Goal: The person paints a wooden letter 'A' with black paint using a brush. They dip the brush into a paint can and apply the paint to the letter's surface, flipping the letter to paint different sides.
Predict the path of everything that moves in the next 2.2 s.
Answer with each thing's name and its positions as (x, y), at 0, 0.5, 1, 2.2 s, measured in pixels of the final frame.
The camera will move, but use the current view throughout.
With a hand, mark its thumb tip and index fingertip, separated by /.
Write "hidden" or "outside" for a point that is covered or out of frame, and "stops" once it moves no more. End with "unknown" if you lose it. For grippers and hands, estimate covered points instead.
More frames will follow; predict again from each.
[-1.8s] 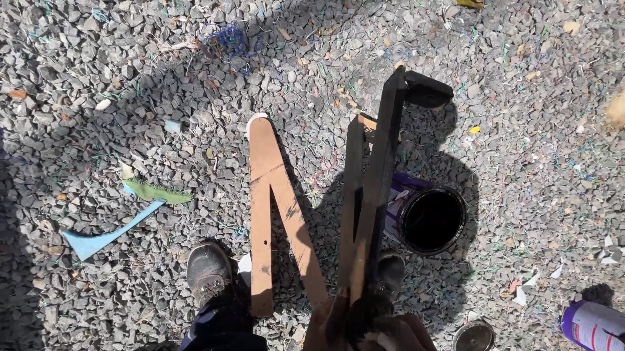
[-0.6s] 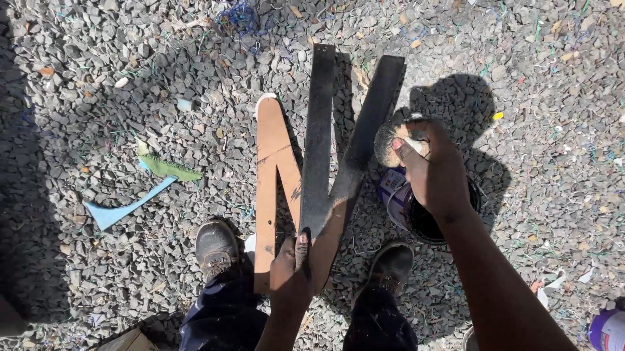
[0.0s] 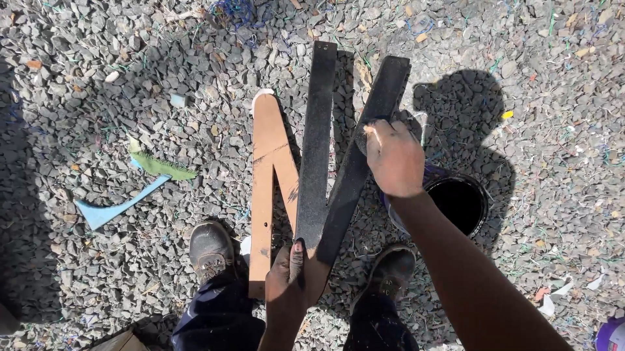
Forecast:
black-painted wooden letter A: (327, 198) (328, 210) (325, 216) (330, 211)
paint-soaked sponge brush: (369, 133) (335, 225) (331, 255) hidden
left hand: (297, 248)/(306, 270) (301, 267)/(303, 259) (298, 270)/(306, 266) (315, 282)/(308, 266)
right hand: (372, 143)/(372, 139) (339, 234)/(338, 221) (342, 257)/(349, 249) (441, 194)/(441, 198)

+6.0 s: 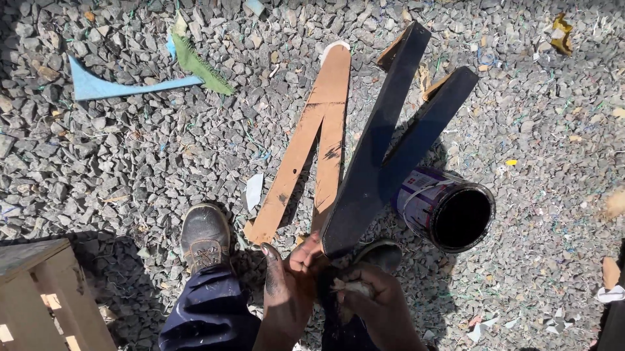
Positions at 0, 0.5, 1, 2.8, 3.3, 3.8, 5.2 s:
black-painted wooden letter A: (381, 164) (394, 160) (369, 154) (428, 126) (445, 125) (511, 149) (503, 222)
paint-soaked sponge brush: (337, 286) (360, 279) (372, 254) (391, 242) (412, 288) (521, 333) (518, 343)
left hand: (262, 250)/(320, 232) (269, 246)/(333, 228) (269, 239)/(312, 235) (378, 166)/(385, 155) (397, 160)/(440, 179) (527, 297)/(524, 278) (501, 255)/(483, 278)
right hand: (350, 276)/(349, 282) (382, 264)/(372, 261) (390, 255)/(389, 254) (406, 244)/(411, 249) (434, 293)/(410, 279) outside outside/(512, 330)

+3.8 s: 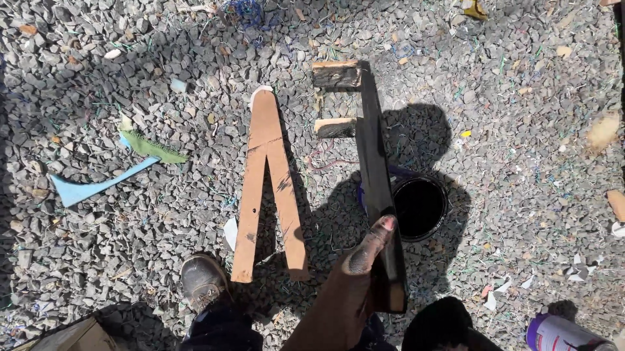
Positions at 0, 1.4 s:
black-painted wooden letter A: (376, 175) (410, 228)
paint-soaked sponge brush: (437, 325) (424, 337)
left hand: (391, 307)/(415, 282) (406, 260)/(409, 279)
right hand: (547, 302)/(565, 288) (420, 348)/(419, 327)

